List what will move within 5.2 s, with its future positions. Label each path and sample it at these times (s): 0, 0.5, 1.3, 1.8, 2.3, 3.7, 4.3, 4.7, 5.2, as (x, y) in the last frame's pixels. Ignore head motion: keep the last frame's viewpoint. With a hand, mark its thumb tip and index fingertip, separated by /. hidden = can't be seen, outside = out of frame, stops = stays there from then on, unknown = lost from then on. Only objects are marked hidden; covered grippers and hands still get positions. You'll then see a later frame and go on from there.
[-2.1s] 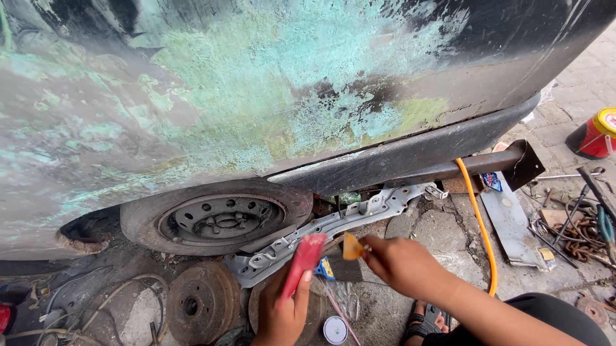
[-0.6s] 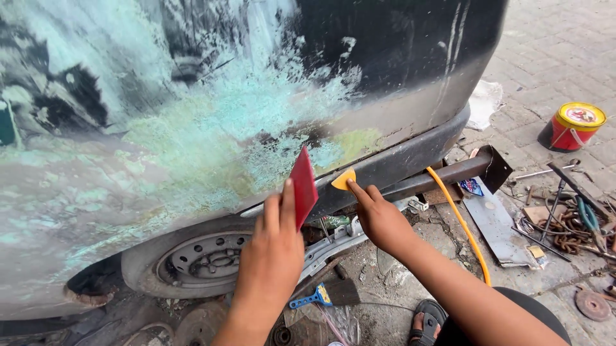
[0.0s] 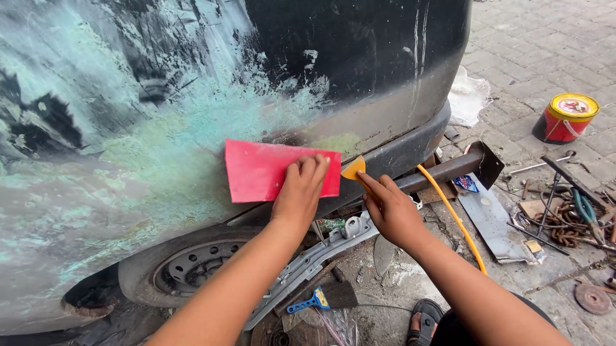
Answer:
red plastic putty spreader: (279, 172) (288, 234) (229, 275) (231, 276) (254, 265) (250, 270) (171, 282) (106, 211) (204, 202)
small yellow plastic scraper: (356, 171) (321, 232) (285, 252) (264, 215) (349, 224) (268, 246) (154, 189) (271, 242) (285, 247)
left hand: (312, 189)/(322, 161) (277, 261)/(278, 224) (232, 287)/(240, 276) (228, 282)/(237, 274) (255, 275)/(262, 268) (254, 286)/(237, 259) (174, 292)/(179, 278) (126, 245)/(79, 216) (217, 232)/(178, 200)
right hand: (367, 197)/(359, 176) (333, 237)/(330, 238) (307, 265)/(288, 248) (288, 232)/(268, 214) (353, 232)/(350, 224) (283, 255)/(269, 251) (200, 200)/(153, 190) (293, 266)/(275, 239) (298, 274)/(288, 242)

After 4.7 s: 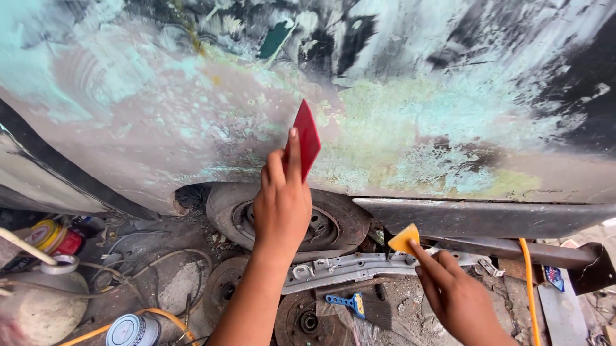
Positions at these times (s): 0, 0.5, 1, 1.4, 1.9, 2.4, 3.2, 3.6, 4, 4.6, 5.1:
red plastic putty spreader: (306, 140) (375, 174) (382, 278) (340, 270) (308, 247) (296, 258) (249, 129) (377, 229) (374, 278) (358, 286) (337, 242)
small yellow plastic scraper: (407, 241) (417, 253) (404, 270) (364, 274) (320, 207) (257, 116) (397, 262) (393, 266) (440, 247) (392, 204) (330, 149)
left hand: (298, 177)/(292, 134) (359, 205)/(367, 162) (356, 306)/(374, 261) (342, 288)/(345, 305) (293, 273)/(298, 239) (296, 266)/(296, 281) (254, 163)/(233, 119) (364, 252)/(371, 216) (350, 297)/(364, 274) (358, 312)/(358, 265) (330, 264)/(335, 238)
right hand: (420, 276)/(415, 241) (422, 285)/(421, 250) (416, 283)/(402, 270) (381, 301)/(370, 272) (335, 222)/(318, 213) (298, 140)/(259, 117) (408, 284)/(401, 259) (406, 287)/(397, 271) (448, 267)/(431, 259) (377, 299)/(365, 302) (352, 184)/(335, 153)

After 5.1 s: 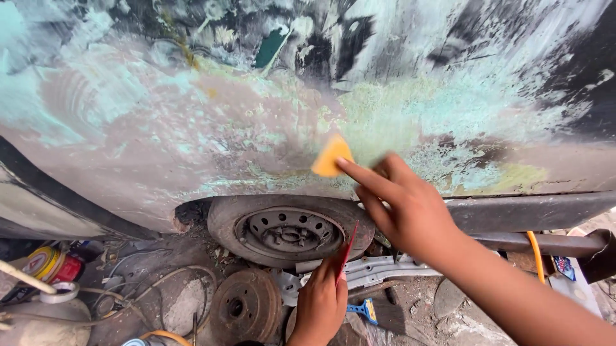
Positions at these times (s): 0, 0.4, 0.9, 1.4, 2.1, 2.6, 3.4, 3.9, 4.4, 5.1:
red plastic putty spreader: (346, 252) (330, 252) (308, 138) (425, 221) (368, 285) (333, 293) (356, 292) (358, 286) (331, 154) (353, 186)
small yellow plastic scraper: (335, 159) (379, 138) (432, 260) (424, 273) (401, 276) (342, 160) (403, 251) (416, 257) (393, 288) (417, 277)
left hand: (341, 275)/(344, 247) (331, 268)/(328, 256) (301, 176)/(289, 128) (404, 251)/(417, 206) (372, 298)/(365, 293) (333, 307)/(334, 304) (357, 300)/(358, 269) (360, 303)/(356, 287) (314, 174)/(348, 124) (359, 202)/(385, 165)
right hand: (361, 193)/(341, 162) (423, 169)/(384, 138) (446, 291)/(436, 257) (444, 285)/(428, 269) (422, 309)/(408, 278) (384, 199)/(348, 164) (421, 264)/(405, 256) (439, 282)/(421, 254) (413, 308)/(396, 285) (430, 301)/(417, 274)

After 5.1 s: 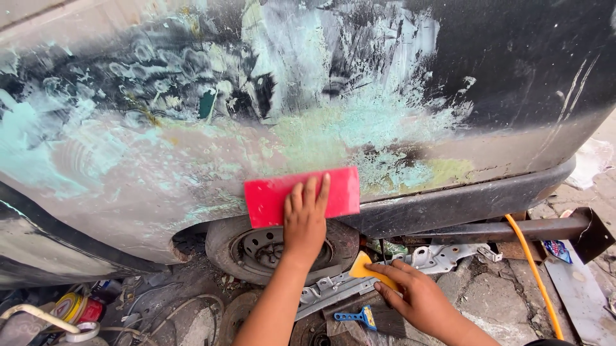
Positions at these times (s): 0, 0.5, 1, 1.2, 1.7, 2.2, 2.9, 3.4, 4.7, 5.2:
red plastic putty spreader: (302, 197) (362, 288) (341, 291) (308, 283) (319, 269) (299, 262) (306, 199) (384, 253) (335, 281) (359, 210)
small yellow plastic scraper: (366, 268) (358, 269) (352, 270) (355, 280) (309, 222) (355, 180) (405, 225) (395, 262) (423, 179) (482, 176)
left hand: (311, 210)/(324, 176) (356, 306)/(362, 269) (341, 297)/(340, 313) (310, 289)/(313, 261) (320, 280)/(317, 294) (301, 268)/(304, 268) (321, 215)/(306, 203) (376, 277)/(382, 238) (340, 284)/(327, 263) (366, 216)/(356, 203)
right hand: (377, 287)/(367, 266) (380, 280)/(373, 289) (369, 293)/(355, 274) (370, 293)/(359, 278) (324, 246)/(314, 222) (386, 202)/(359, 182) (421, 255)/(410, 230) (403, 274)/(391, 269) (442, 197)/(427, 184) (491, 207)/(484, 185)

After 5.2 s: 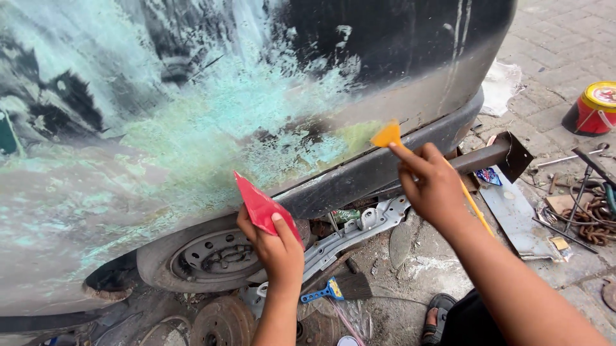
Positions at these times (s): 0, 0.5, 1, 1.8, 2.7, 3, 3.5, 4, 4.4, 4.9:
red plastic putty spreader: (265, 210) (347, 186) (341, 230) (239, 309) (256, 275) (272, 282) (267, 278) (276, 289) (276, 288) (276, 272)
small yellow plastic scraper: (389, 137) (396, 138) (351, 235) (290, 268) (294, 258) (296, 257) (296, 252) (313, 80) (341, 102) (351, 187)
left hand: (272, 216)/(262, 201) (351, 201)/(346, 181) (339, 241)/(338, 213) (254, 318)/(249, 295) (261, 286)/(264, 281) (277, 288)/(267, 264) (271, 288)/(276, 281) (279, 295)/(282, 273) (278, 293)/(279, 271) (281, 281)/(268, 257)
right hand: (404, 168)/(392, 147) (408, 167)/(400, 148) (354, 239)/(338, 238) (319, 286)/(296, 266) (314, 268)/(299, 255) (309, 260)/(300, 262) (317, 264)/(301, 250) (335, 115)/(320, 88) (353, 140)/(353, 106) (363, 212)/(358, 188)

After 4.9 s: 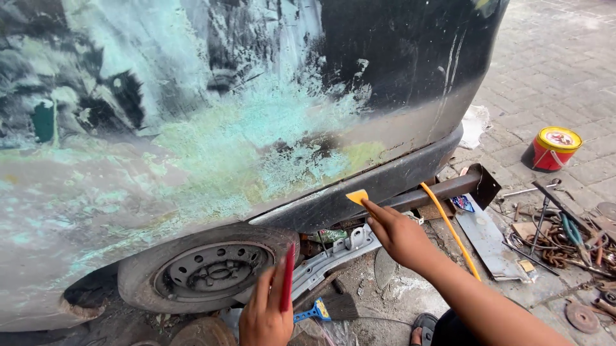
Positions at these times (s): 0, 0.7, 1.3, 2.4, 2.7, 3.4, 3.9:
red plastic putty spreader: (288, 277) (297, 138) (302, 158) (317, 304) (288, 299) (298, 298) (253, 307)
small yellow plastic scraper: (359, 198) (377, 201) (384, 201) (324, 242) (302, 287) (323, 255) (315, 285)
left hand: (291, 287)/(282, 261) (329, 139)/(341, 106) (331, 163)/(343, 133) (321, 319)/(314, 338) (291, 305)/(296, 326) (296, 311)/(292, 281) (266, 315)/(258, 300)
right hand: (370, 222)/(364, 200) (388, 222)/(378, 203) (395, 227)/(386, 204) (340, 259)/(331, 243) (331, 300)/(308, 281) (338, 264)/(326, 266) (332, 294)/(320, 282)

